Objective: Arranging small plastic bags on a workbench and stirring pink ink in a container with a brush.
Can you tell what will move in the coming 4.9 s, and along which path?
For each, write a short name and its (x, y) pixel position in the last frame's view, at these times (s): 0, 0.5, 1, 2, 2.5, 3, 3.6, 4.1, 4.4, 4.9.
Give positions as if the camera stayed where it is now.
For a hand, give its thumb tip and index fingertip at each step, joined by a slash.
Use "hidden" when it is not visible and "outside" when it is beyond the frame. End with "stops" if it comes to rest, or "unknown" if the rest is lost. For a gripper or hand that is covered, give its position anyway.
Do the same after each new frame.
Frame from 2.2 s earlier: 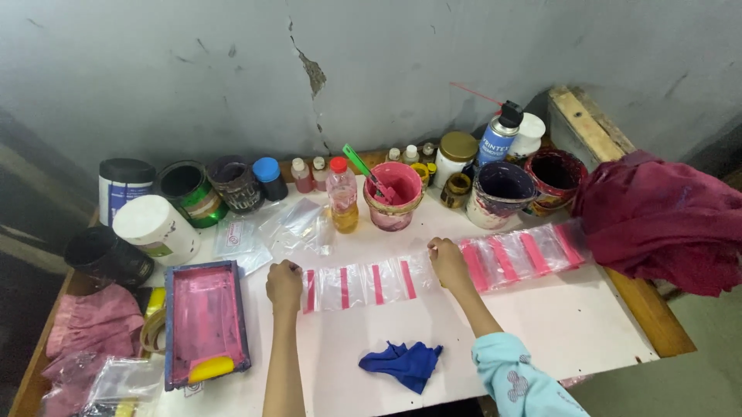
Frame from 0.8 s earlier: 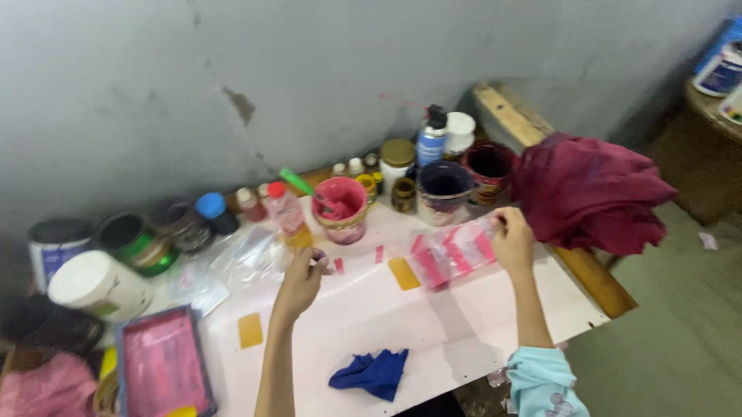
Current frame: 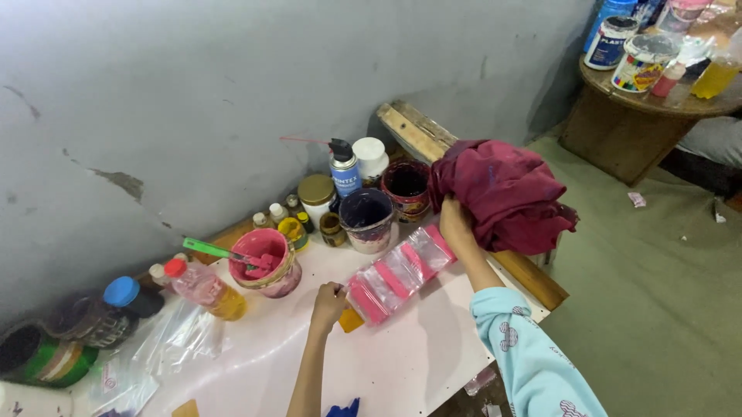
blue cloth: (344, 409) (344, 409) (344, 409) (341, 314) (339, 329) (285, 351) (262, 378) (357, 311) (352, 334) (355, 303)
left hand: (344, 288)/(343, 291) (344, 288)/(344, 288) (340, 281)/(339, 282) outside outside outside outside outside stops
right hand: (449, 212)/(449, 201) (450, 211)/(446, 204) (445, 218)/(447, 207) (331, 318)/(311, 292) (311, 325)/(294, 301) (261, 360)/(240, 347) (216, 394)/(195, 384) (322, 301)/(309, 279) (319, 337)/(294, 319) (316, 283)/(320, 261)

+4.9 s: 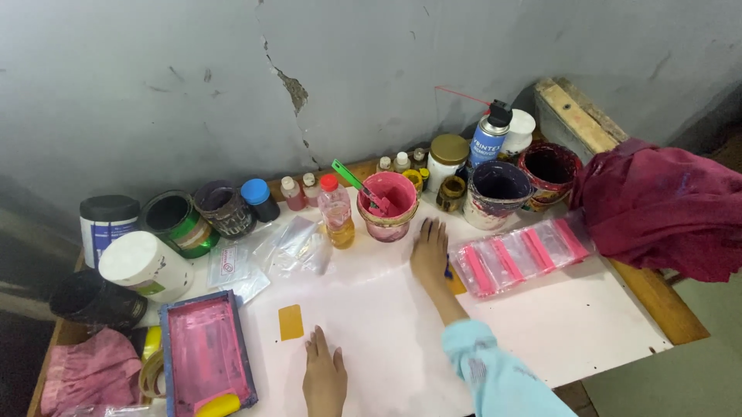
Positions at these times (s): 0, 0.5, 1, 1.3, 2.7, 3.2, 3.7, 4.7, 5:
blue cloth: (445, 269) (445, 268) (375, 361) (438, 298) (378, 311) (311, 337) (341, 345) (327, 347) (361, 300)
left hand: (336, 350)/(315, 329) (340, 347)/(318, 327) (321, 349)/(311, 325) (337, 347)/(327, 327) (285, 374)/(283, 358) (240, 391)/(238, 375) (267, 364)/(263, 346) (286, 364)/(283, 348) (284, 361)/(281, 345)
right hand: (419, 237)/(428, 218) (412, 240)/(427, 220) (332, 363)/(320, 333) (426, 304)/(428, 278) (368, 324)/(364, 295) (316, 340)/(295, 331) (303, 377)/(285, 383) (269, 332)/(273, 324) (350, 288)/(353, 280)

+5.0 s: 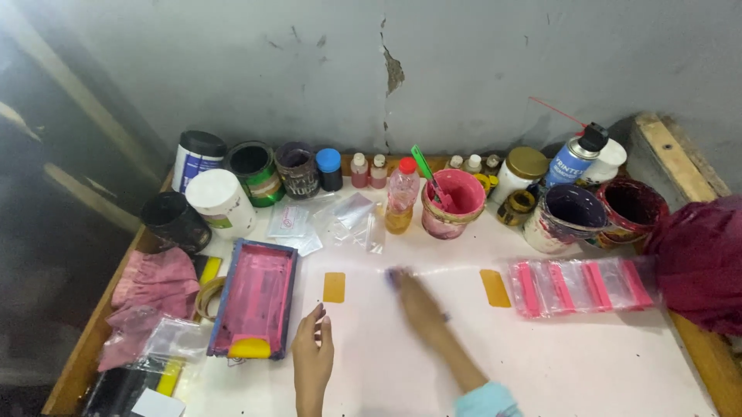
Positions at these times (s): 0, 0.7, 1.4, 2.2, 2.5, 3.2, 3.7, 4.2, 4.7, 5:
blue cloth: (406, 286) (357, 332) (332, 350) (317, 343) stops
clear plastic bag strip: hidden hidden (365, 235) (415, 300) (419, 285) (420, 296) (416, 286) (425, 295) (416, 292) (414, 288)
left hand: (324, 321)/(323, 306) (356, 317)/(342, 297) (327, 332)/(305, 303) (370, 273)/(366, 263) (347, 262)/(344, 257) (351, 286)/(347, 272) (417, 308)/(422, 287) (363, 285)/(365, 275) (353, 284)/(348, 273) (349, 285)/(345, 272)
right hand: (398, 271)/(398, 266) (359, 313)/(348, 305) (379, 254)/(377, 256) (456, 324)/(460, 321) (483, 302)/(488, 303) (485, 313)/(488, 306) (420, 281)/(402, 276) (476, 280)/(457, 280) (474, 276)/(477, 274) (479, 280)/(481, 278)

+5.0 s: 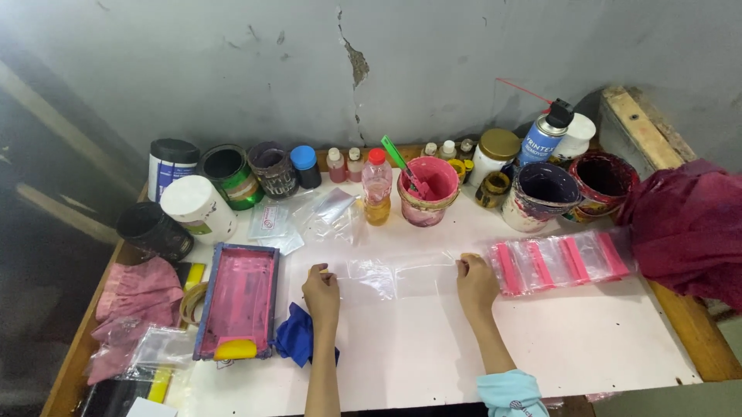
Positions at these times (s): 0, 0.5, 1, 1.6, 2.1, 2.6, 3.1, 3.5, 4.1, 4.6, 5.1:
blue cloth: (296, 335) (296, 335) (296, 335) (296, 335) (296, 335) (296, 335) (295, 342) (289, 368) (285, 402) (275, 397) (275, 397)
screen printing frame with yellow squeegee: (238, 301) (238, 301) (238, 301) (238, 301) (238, 301) (238, 301) (238, 301) (241, 300) (302, 284) (338, 282) (335, 291)
left hand: (331, 279)/(326, 267) (371, 285)/(360, 263) (370, 294)/(357, 272) (368, 296)/(350, 272) (366, 294)/(348, 272) (365, 287)/(351, 268) (237, 318)/(225, 302) (204, 334)/(198, 325) (266, 317)/(263, 308) (307, 315)/(311, 311) (306, 323)/(304, 316)
right hand: (459, 263)/(461, 261) (427, 294)/(425, 270) (437, 297)/(442, 270) (435, 294)/(442, 266) (437, 293)/(445, 266) (418, 288)/(429, 263) (308, 360)/(303, 331) (321, 382)/(302, 377) (305, 410)/(303, 403) (385, 310)/(386, 285) (378, 320)/(383, 289)

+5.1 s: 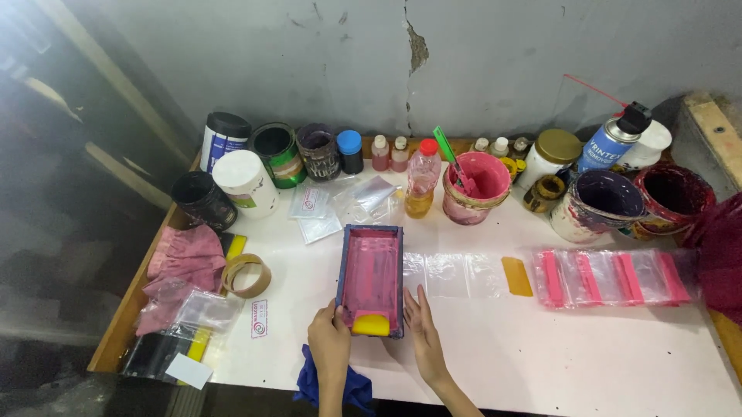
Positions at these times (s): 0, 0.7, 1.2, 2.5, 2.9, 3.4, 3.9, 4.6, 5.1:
screen printing frame with yellow squeegee: (371, 280) (402, 281) (376, 282) (348, 288) (347, 288) (364, 281) (372, 278) stops
left hand: (341, 308)/(339, 300) (369, 308)/(367, 296) (346, 308)/(340, 296) (313, 322)/(310, 311) (313, 322)/(307, 311) (329, 311)/(327, 300) (341, 305)/(340, 294) (341, 305)/(332, 294) (340, 307)/(333, 295)
right hand: (415, 316)/(421, 284) (444, 315)/(451, 292) (414, 312)/(422, 287) (389, 198)/(386, 201) (387, 199)/(383, 200) (409, 278)/(402, 268) (407, 291)/(407, 276) stops

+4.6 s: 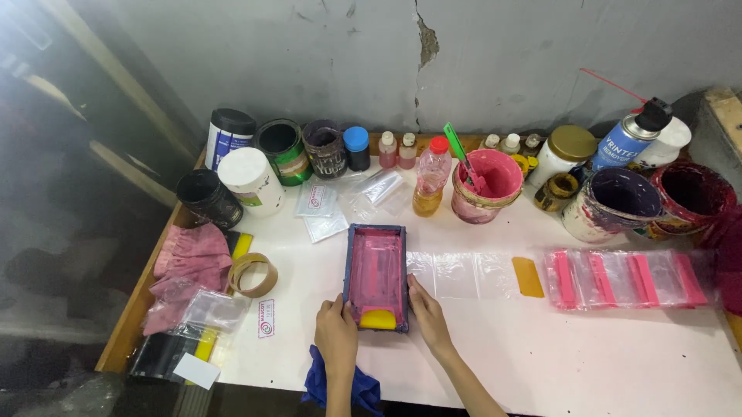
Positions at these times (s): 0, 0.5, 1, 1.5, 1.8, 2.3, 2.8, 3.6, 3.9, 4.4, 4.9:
pink ink container: (486, 185) (486, 185) (486, 185) (486, 185) (486, 185) (486, 185) (486, 185) (486, 185) (487, 192) (503, 243) (419, 286)
green-handled brush: (463, 155) (463, 155) (463, 155) (463, 155) (463, 155) (463, 155) (463, 155) (463, 155) (463, 155) (463, 155) (442, 334)
left hand: (347, 305)/(339, 293) (346, 306)/(340, 294) (346, 304)/(339, 292) (346, 305)/(338, 293) (345, 306)/(338, 294) (345, 305)/(338, 293) (346, 305)/(338, 293) (445, 232)/(448, 224) (516, 222)/(477, 180) (511, 273)/(460, 225) (429, 308)/(375, 273)
right hand: (412, 289)/(410, 274) (412, 289)/(410, 274) (411, 288)/(410, 273) (410, 288)/(407, 272) (410, 289)/(408, 274) (410, 289)/(408, 274) (409, 290)/(408, 274) (489, 225)/(519, 189) (503, 226)/(509, 184) (539, 282)/(542, 241) (439, 361)/(435, 339)

